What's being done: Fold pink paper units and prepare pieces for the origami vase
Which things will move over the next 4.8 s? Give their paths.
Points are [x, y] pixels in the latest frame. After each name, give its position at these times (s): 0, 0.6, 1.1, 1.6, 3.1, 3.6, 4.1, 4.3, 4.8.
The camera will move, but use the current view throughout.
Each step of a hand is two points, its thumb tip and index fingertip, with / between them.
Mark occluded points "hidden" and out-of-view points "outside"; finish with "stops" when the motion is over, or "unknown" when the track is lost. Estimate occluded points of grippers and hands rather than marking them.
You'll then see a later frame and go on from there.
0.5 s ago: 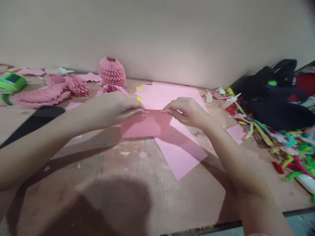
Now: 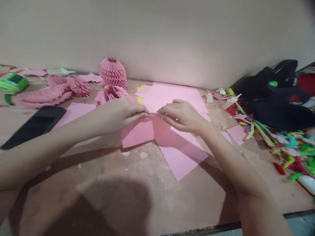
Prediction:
pink paper sheet: [145, 130] [148, 125] [151, 120] [150, 113] [141, 150] [149, 155] [148, 155] [149, 155] [152, 157]
right hand: [160, 114]/[157, 117] [173, 105]/[171, 109] [169, 109]/[162, 112] [168, 102]/[171, 112] [156, 134]/[158, 133] [153, 143]/[157, 142] [154, 144]/[164, 141] [154, 141]/[161, 140] [155, 146]/[158, 147]

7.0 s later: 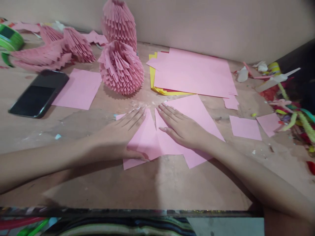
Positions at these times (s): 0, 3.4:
pink paper sheet: [140, 139] [155, 123]
pink paper half sheet: [175, 133] [187, 119]
left hand: [145, 160]/[143, 113] [152, 118]/[161, 111]

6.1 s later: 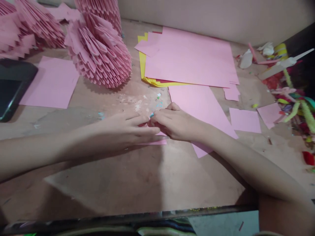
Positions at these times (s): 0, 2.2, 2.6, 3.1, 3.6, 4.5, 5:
pink paper sheet: [150, 136] [153, 132] [150, 120] [147, 116] [165, 96] [161, 100] [160, 84]
left hand: [136, 135]/[163, 138] [160, 117]/[149, 126] [159, 109]/[144, 123] [157, 106]/[157, 112] [127, 77]/[119, 91] [151, 120]/[156, 91] [149, 95]/[158, 70]
right hand: [155, 123]/[153, 128] [160, 116]/[161, 122] [171, 103]/[175, 111] [167, 105]/[161, 110] [185, 82]/[182, 96] [189, 110]/[166, 93] [168, 95]/[170, 100]

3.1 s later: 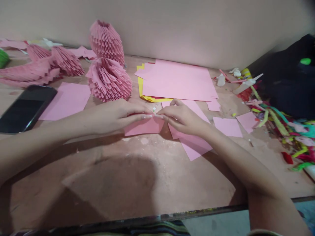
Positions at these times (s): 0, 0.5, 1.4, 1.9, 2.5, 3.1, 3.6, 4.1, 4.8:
pink paper sheet: [145, 125] [158, 109] [155, 112] [154, 101] [151, 105] [153, 126] [150, 132] [143, 116] [154, 108]
left hand: [152, 117]/[153, 122] [130, 97]/[122, 106] [148, 127]/[151, 106] [146, 109]/[152, 92] [143, 108]/[149, 107] [155, 116]/[149, 125] [154, 119]/[153, 129] [145, 102]/[143, 108] [136, 102]/[136, 92]
right hand: [160, 116]/[156, 120] [172, 99]/[172, 109] [176, 119]/[159, 107] [160, 108]/[163, 112] [163, 106]/[172, 97] [160, 118]/[160, 120] [157, 119]/[160, 125] [170, 104]/[172, 111] [167, 101]/[167, 108]

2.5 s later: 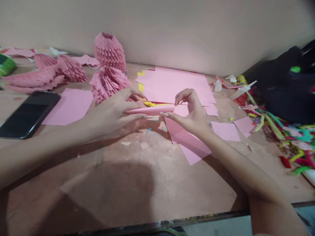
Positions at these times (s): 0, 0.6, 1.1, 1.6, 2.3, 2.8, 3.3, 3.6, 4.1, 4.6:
pink paper sheet: [152, 110] [153, 131] [150, 136] [144, 121] [154, 114] [150, 122] [147, 127] [154, 150] [153, 148] [154, 145]
left hand: [144, 113]/[149, 112] [155, 122]/[149, 129] [155, 124]/[153, 133] [146, 108]/[144, 113] [138, 108]/[137, 99] [148, 130]/[136, 125] [145, 107]/[145, 94] [155, 131]/[152, 132] [155, 134]/[149, 139] [156, 130]/[151, 137]
right hand: [163, 112]/[171, 103] [160, 123]/[160, 125] [157, 124]/[160, 129] [170, 110]/[171, 116] [167, 107]/[167, 113] [163, 116]/[156, 115] [161, 117]/[157, 116] [155, 126]/[153, 128] [152, 131]/[156, 130] [153, 128]/[156, 128]

